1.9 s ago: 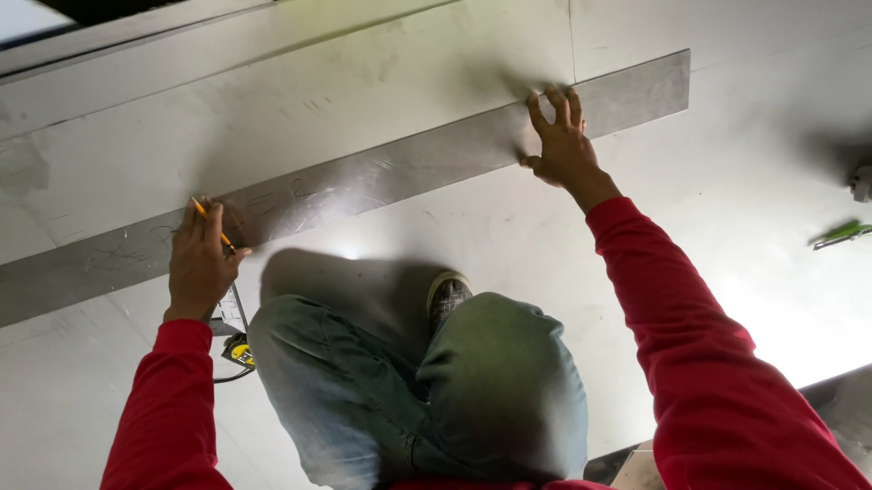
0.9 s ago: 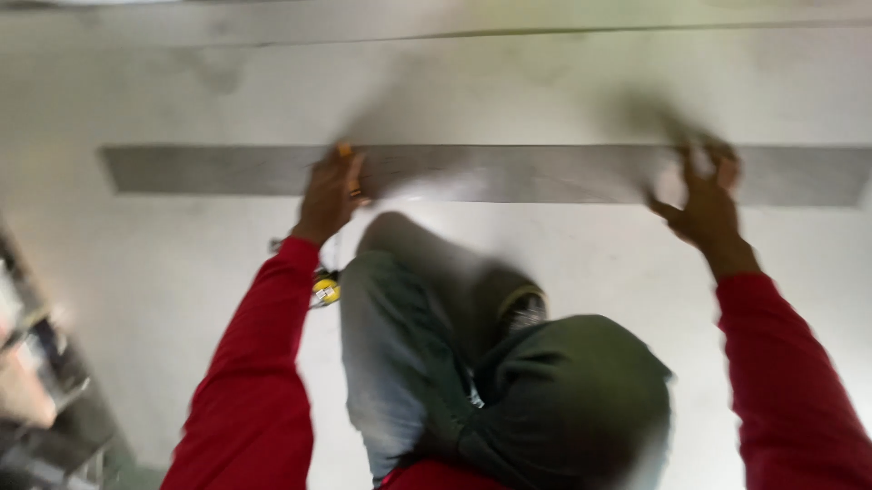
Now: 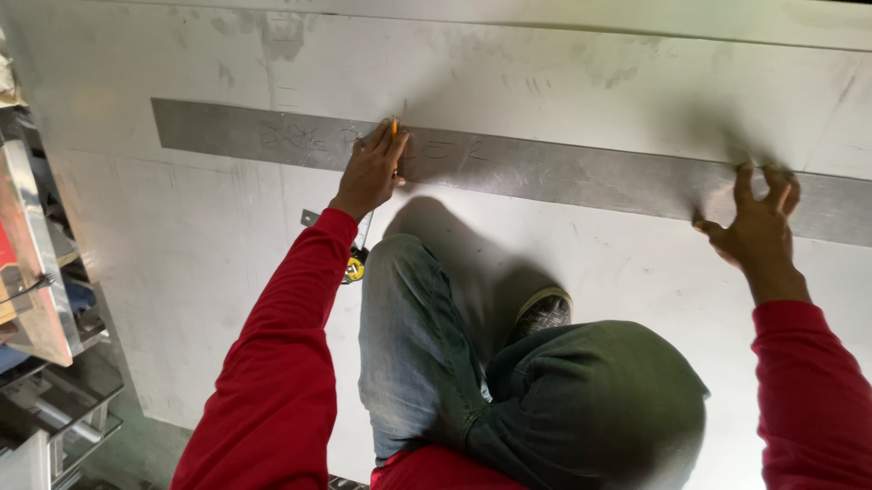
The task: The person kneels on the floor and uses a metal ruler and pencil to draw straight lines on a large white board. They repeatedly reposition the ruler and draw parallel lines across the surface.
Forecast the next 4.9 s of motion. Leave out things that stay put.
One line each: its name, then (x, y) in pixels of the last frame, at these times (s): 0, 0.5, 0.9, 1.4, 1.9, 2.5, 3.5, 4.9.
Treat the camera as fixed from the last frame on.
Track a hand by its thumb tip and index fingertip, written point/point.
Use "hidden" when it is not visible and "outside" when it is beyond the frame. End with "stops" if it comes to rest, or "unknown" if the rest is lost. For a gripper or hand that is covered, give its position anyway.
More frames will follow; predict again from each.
long metal ruler: (511, 166) (504, 166) (502, 170) (517, 166) (533, 173) (506, 166) (489, 163) (501, 166)
yellow pencil: (395, 139) (474, 138) (781, 149) (819, 169) (515, 139) (423, 146) (459, 130) (286, 119)
left hand: (402, 182)/(406, 132) (492, 151)/(487, 116) (800, 158)/(795, 155) (817, 169)/(813, 176) (515, 142)/(522, 138) (425, 177)/(432, 150) (466, 135)/(474, 128) (303, 138)/(303, 135)
right hand: (694, 225)/(747, 160) (678, 214)/(733, 163) (672, 216)/(737, 163) (671, 205)/(749, 166) (676, 219)/(731, 191) (679, 216)/(734, 191) (421, 214)/(418, 161) (428, 212)/(427, 164)

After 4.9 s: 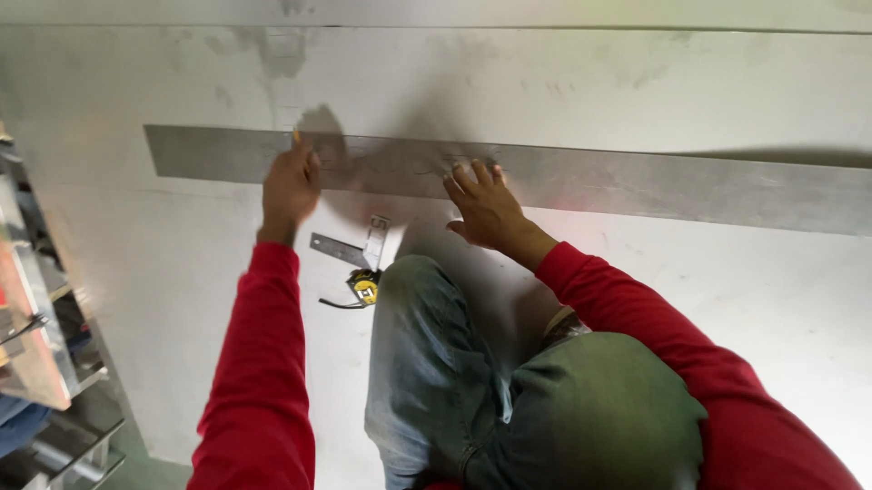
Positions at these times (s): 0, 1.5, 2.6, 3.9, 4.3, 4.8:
yellow pencil: (297, 142) (309, 142) (309, 145) (334, 132) stops
left hand: (316, 160)/(315, 157) (350, 192)/(316, 127) (350, 191)/(317, 131) (351, 187)/(344, 126) stops
right hand: (450, 228)/(447, 179) (699, 215)/(775, 145) stops

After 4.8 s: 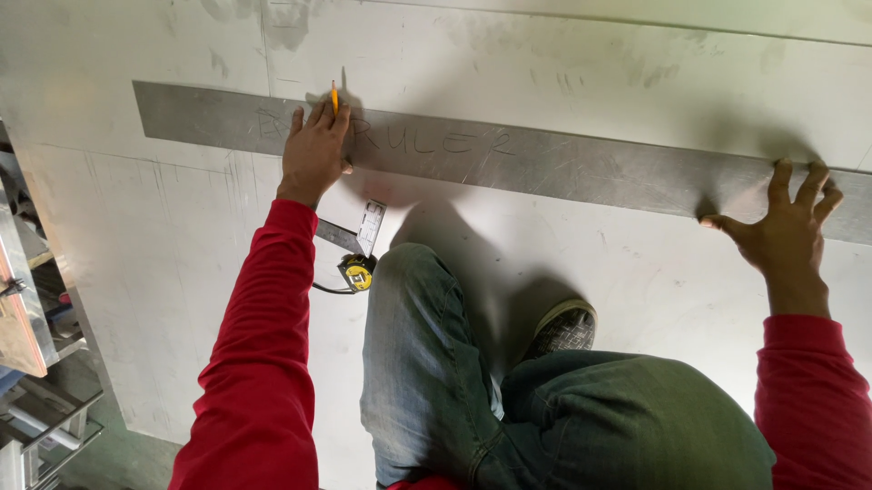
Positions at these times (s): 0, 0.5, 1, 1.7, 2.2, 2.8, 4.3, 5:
yellow pencil: (335, 106) (334, 108) (332, 107) (328, 117) (327, 117) (325, 118) (341, 99) (863, 154)
left hand: (350, 169)/(346, 105) (350, 169)/(346, 105) (347, 171)/(348, 106) (345, 168)/(338, 107) (344, 168)/(337, 108) (341, 168)/(335, 107) (368, 159)/(349, 88) outside/(854, 172)
right hand: (703, 220)/(786, 158) (702, 220)/(787, 159) (700, 213)/(781, 157) (697, 219)/(780, 159) (696, 218)/(779, 161) (695, 218)/(778, 159) (698, 204)/(772, 156) (689, 208)/(769, 172)

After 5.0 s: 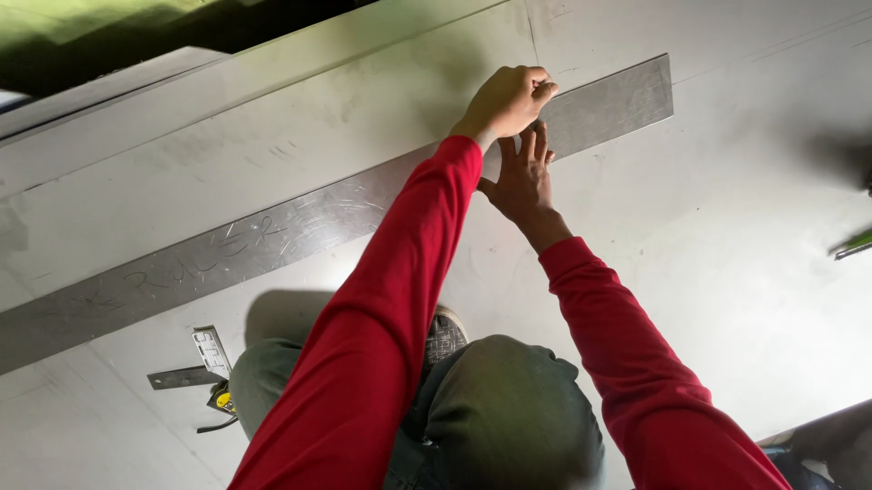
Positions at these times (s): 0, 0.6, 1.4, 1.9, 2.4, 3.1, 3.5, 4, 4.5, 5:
long metal ruler: (320, 220) (319, 222) (303, 221) (303, 220) (302, 224) (312, 221) (311, 219) (311, 217) (305, 213) (314, 239)
yellow pencil: (541, 84) (452, 126) (194, 254) (194, 252) (129, 275) (75, 279) outside (143, 290) (127, 269) (141, 289)
left hand: (555, 84)/(548, 98) (452, 124)/(442, 141) (227, 272)/(206, 250) (220, 276)/(210, 250) (127, 273)/(157, 273) (85, 276)/(93, 266) outside (200, 309)/(148, 277) (190, 293)/(138, 255) (199, 314)/(148, 274)
right hand: (467, 183)/(501, 125) (463, 184)/(500, 130) (460, 186)/(488, 139) (317, 254)/(285, 230) (247, 316)/(209, 278) (259, 311)/(210, 279) (254, 313)/(202, 275) (323, 237)/(302, 198) (448, 194)/(439, 136) (444, 227)/(453, 170)

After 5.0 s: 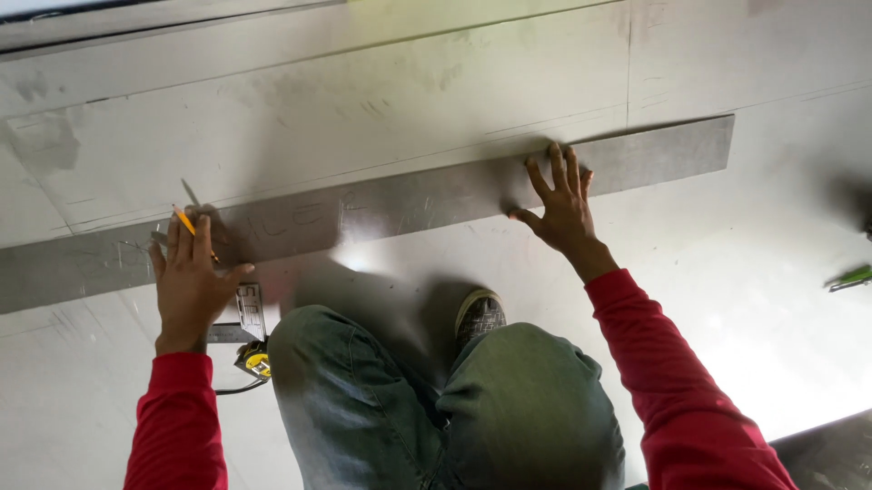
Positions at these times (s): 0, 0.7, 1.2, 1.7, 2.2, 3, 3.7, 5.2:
long metal ruler: (381, 207) (378, 176) (381, 171) (375, 169) (383, 166) (382, 164) (385, 165) (377, 168)
yellow pencil: (195, 233) (184, 207) (183, 202) (178, 199) (185, 188) (186, 186) (186, 187) (181, 197)
left hand: (249, 268)/(203, 219) (245, 243)/(189, 192) (246, 239)/(189, 186) (254, 237)/(189, 187) (246, 231)/(193, 178) (248, 229)/(197, 179) (247, 230)/(196, 179) (245, 233)/(191, 184)
right hand: (508, 214)/(528, 158) (509, 178)/(525, 117) (510, 171)/(527, 110) stops

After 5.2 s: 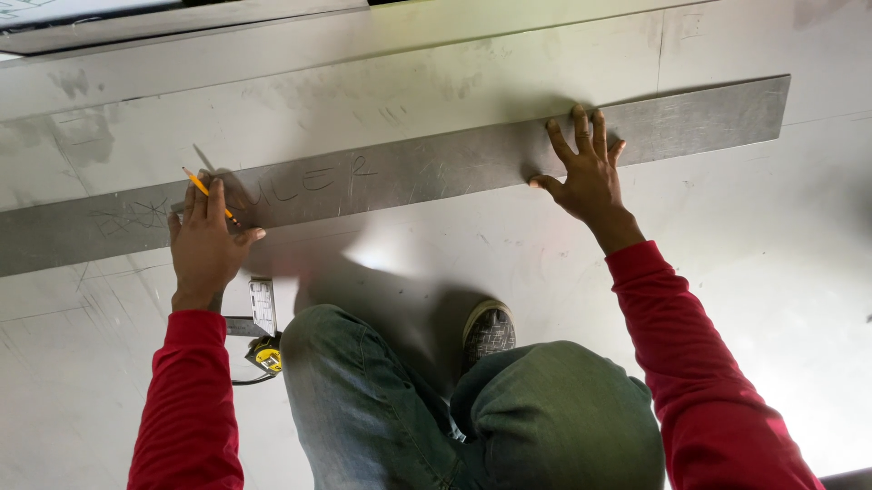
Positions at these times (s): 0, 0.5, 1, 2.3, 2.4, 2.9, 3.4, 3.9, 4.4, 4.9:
yellow pencil: (208, 193) (208, 194) (209, 193) (210, 190) (208, 190) (212, 188) (213, 189) (212, 191) (520, 109) (670, 86)
left hand: (266, 231)/(218, 181) (263, 230)/(217, 181) (261, 234)/(216, 180) (263, 233)/(217, 179) (263, 234)/(218, 179) (264, 232)/(219, 177) (266, 226)/(218, 175) (262, 233)/(220, 178) (535, 102)/(535, 108) (670, 85)/(671, 96)

